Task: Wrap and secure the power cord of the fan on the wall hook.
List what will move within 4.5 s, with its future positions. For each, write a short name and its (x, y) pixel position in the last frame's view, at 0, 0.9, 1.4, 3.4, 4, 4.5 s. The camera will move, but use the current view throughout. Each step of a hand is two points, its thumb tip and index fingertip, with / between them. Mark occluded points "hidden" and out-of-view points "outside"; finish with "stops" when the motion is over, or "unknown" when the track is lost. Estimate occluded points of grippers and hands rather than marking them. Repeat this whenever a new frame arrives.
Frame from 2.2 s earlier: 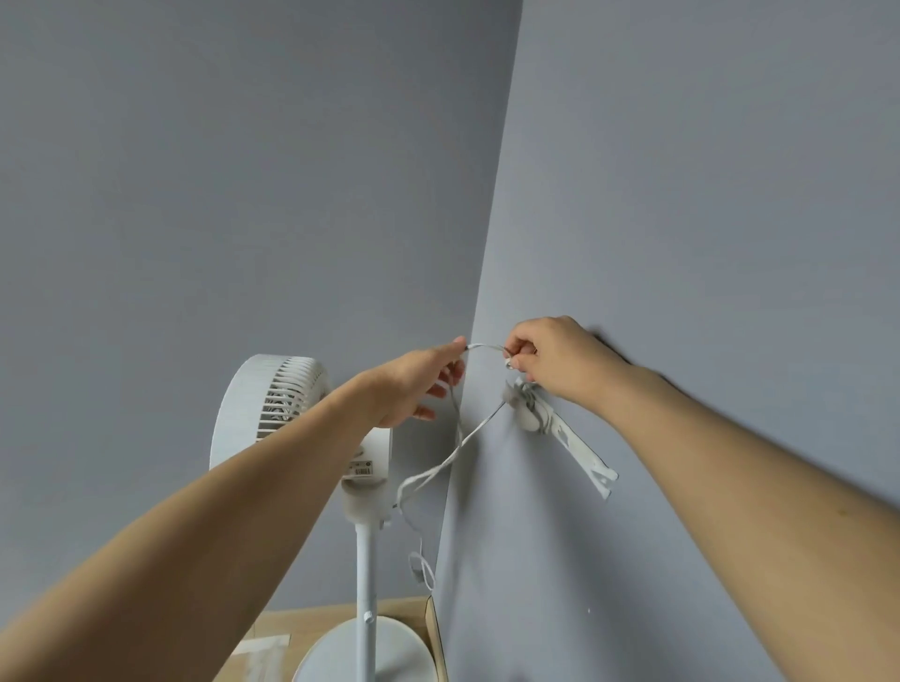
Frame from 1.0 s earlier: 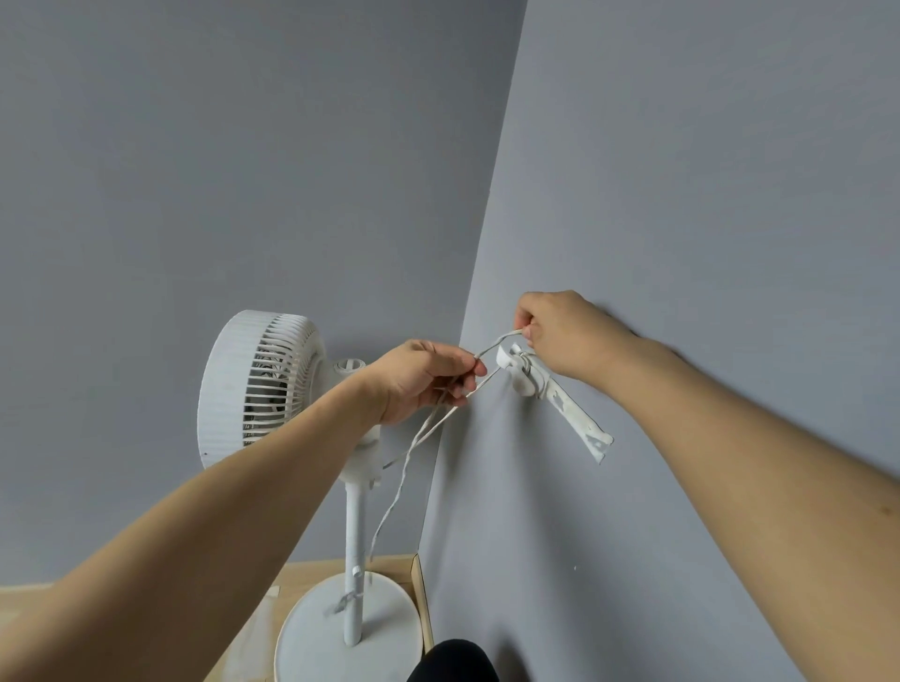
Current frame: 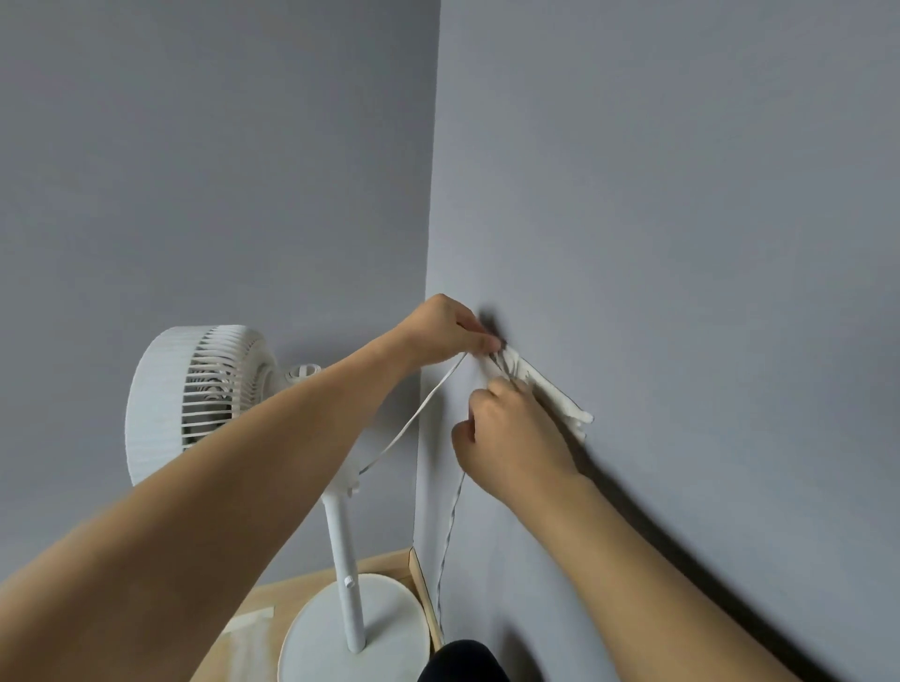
white fan power cord: (502, 368) (480, 388) (476, 382) (477, 294) (487, 155) (513, 111)
left hand: (497, 344)/(484, 347) (499, 354)/(482, 344) (499, 353)/(478, 342) (452, 249)/(436, 260) (470, 61)/(470, 64) (465, 150)/(436, 176)
right hand: (472, 413)/(479, 420) (479, 399)/(477, 401) (473, 395)/(461, 394) (433, 397)/(435, 392) (461, 248)/(488, 202) (546, 131)/(521, 153)

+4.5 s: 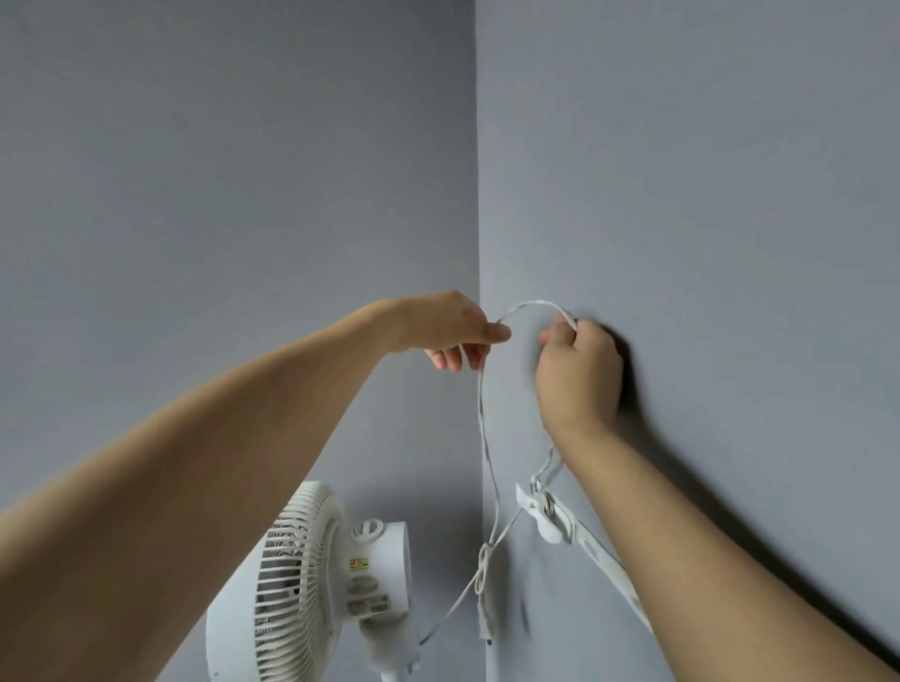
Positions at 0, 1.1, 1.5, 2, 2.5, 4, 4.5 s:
white fan power cord: (541, 302) (576, 500) (543, 557) (514, 645) (514, 615) (490, 654) outside
left hand: (504, 334)/(481, 355) (499, 609)/(473, 628) (472, 597)/(489, 593) (463, 486)/(484, 500) (506, 485)/(487, 506) (509, 481)/(505, 495) (462, 627)/(464, 638)
right hand: (572, 319)/(553, 333) (623, 547)/(604, 537) (613, 591)/(592, 586) (583, 606)/(576, 564) (565, 574)/(553, 598) (556, 564)/(536, 568) (531, 534)/(522, 532)

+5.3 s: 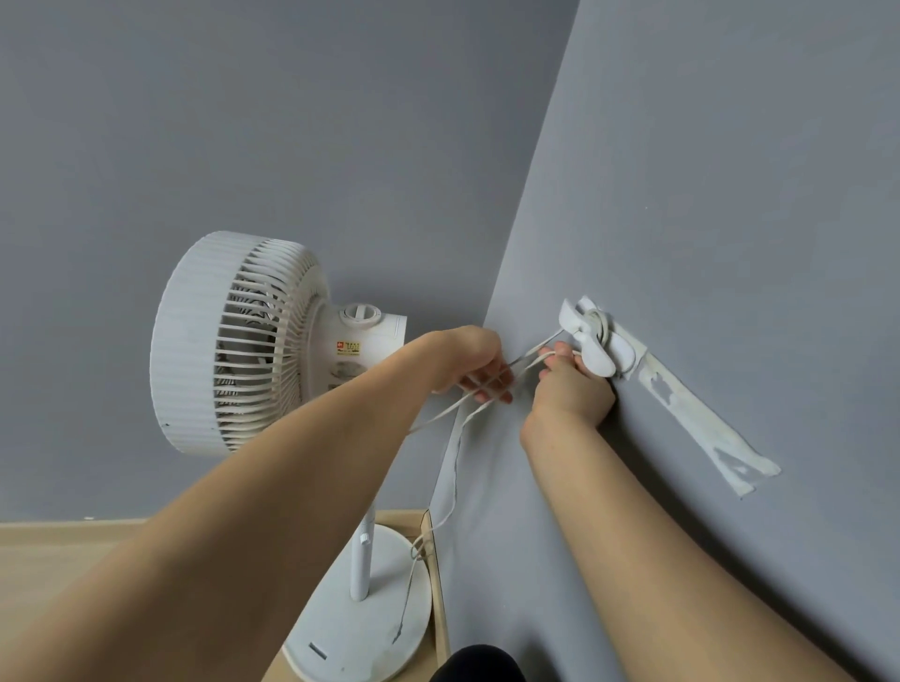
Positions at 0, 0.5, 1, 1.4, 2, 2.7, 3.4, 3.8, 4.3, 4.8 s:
white fan power cord: (529, 366) (532, 372) (530, 349) (560, 287) (597, 236) (635, 84) (673, 106) (625, 138) (630, 200) (552, 394)
left hand: (488, 368)/(509, 388) (509, 414)/(518, 407) (499, 356)/(507, 365) (553, 267)/(540, 275) (562, 132)/(581, 154) (517, 180)/(490, 195) (550, 205)/(534, 239) (493, 190)/(502, 214) outside (561, 287)/(564, 306)
right hand: (561, 349)/(554, 346) (561, 343)/(551, 341) (562, 342)/(553, 336) (525, 366)/(516, 370) (620, 299)/(603, 285) (691, 109)/(699, 146) (782, 105)/(758, 100) (789, 112)/(761, 158) (666, 326)/(655, 327) (645, 408)/(643, 371)

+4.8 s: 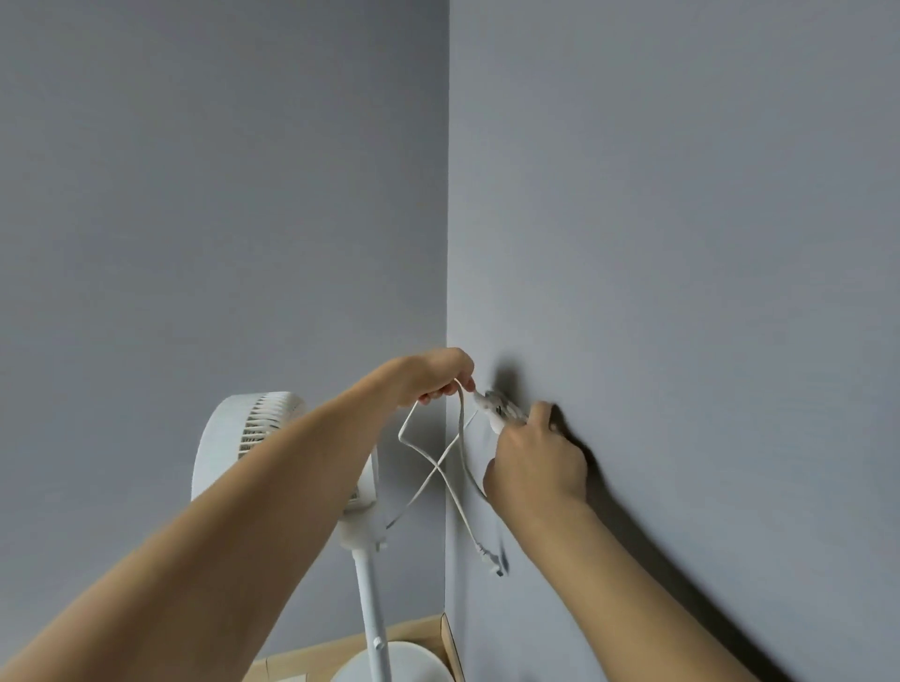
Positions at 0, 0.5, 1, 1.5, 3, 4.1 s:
white fan power cord: (464, 457) (451, 473) (463, 473) (461, 470) (463, 377) (480, 356)
left hand: (458, 384)/(467, 395) (502, 395)/(482, 401) (507, 405)/(484, 396) (430, 416)/(437, 424) (436, 362)/(436, 374) (466, 316)/(467, 333)
right hand: (511, 450)/(514, 427) (487, 497)/(483, 516) (494, 490)/(518, 460) (481, 444)/(469, 460) (460, 429)/(457, 419) (490, 389)/(484, 414)

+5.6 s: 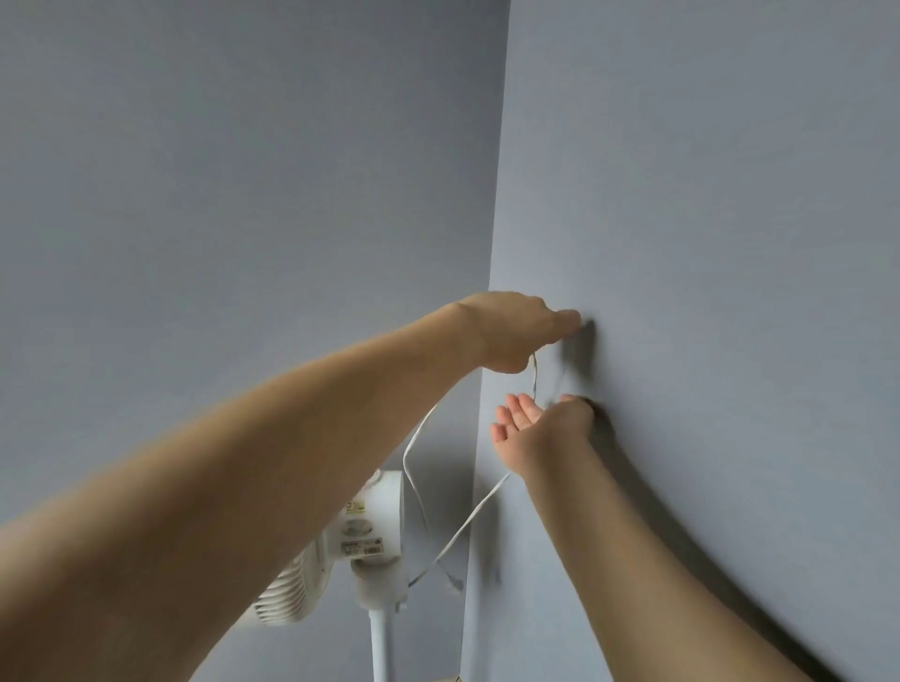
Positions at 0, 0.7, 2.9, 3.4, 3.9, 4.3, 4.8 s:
white fan power cord: (536, 377) (511, 409) (538, 502) (502, 478) (513, 416) (537, 409) (548, 406)
left hand: (512, 328)/(553, 327) (443, 409)/(437, 425) (435, 595)/(433, 606) (464, 509)/(475, 515) (473, 421)/(480, 431) (523, 372)/(522, 378) (558, 370)/(570, 386)
right hand: (551, 396)/(508, 394) (587, 415)/(604, 362) (511, 533)/(534, 512) (515, 481)/(508, 482) (525, 461)/(506, 453) (493, 505)/(483, 505) (474, 456)/(473, 439)

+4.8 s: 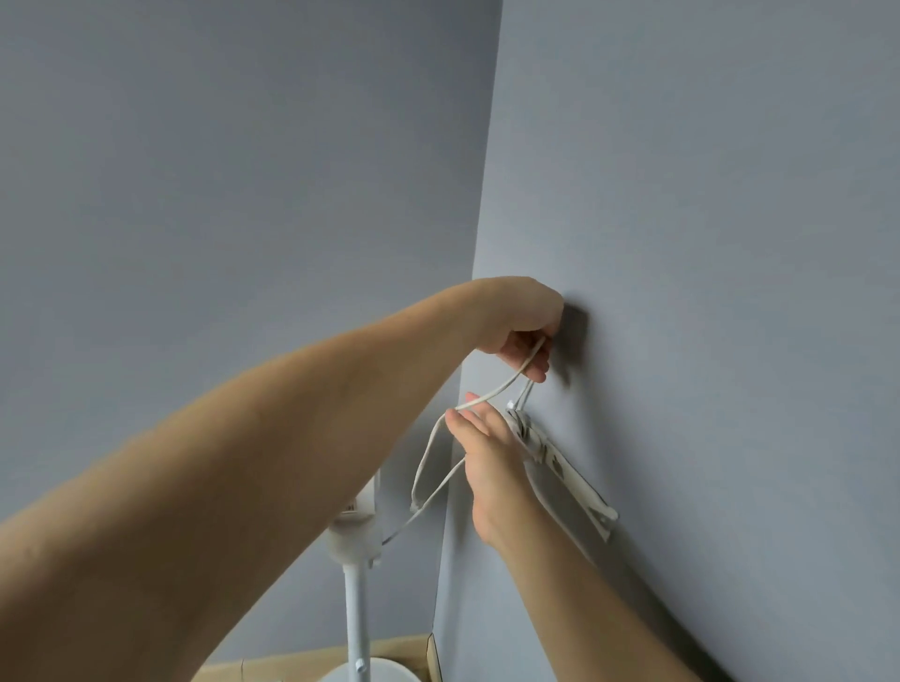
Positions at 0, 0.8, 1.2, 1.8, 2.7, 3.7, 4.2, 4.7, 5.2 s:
white fan power cord: (523, 368) (566, 370) (558, 431) (536, 462) (521, 465) (511, 396) (519, 425) (532, 451) (535, 455)
left hand: (535, 333)/(546, 349) (539, 354)/(542, 365) (525, 401)/(508, 420) (528, 419)/(519, 418) (422, 433)/(444, 434) (500, 348)/(501, 357) (540, 383)/(544, 400) (518, 406)/(507, 415) (516, 411)/(513, 415)
right hand: (447, 414)/(448, 399) (546, 445)/(542, 482) (576, 497)/(536, 494) (539, 498)/(512, 505) (496, 473)/(481, 472) (479, 457)/(456, 452) (497, 441)/(469, 451) (513, 552)/(500, 562) (548, 481)/(513, 488)

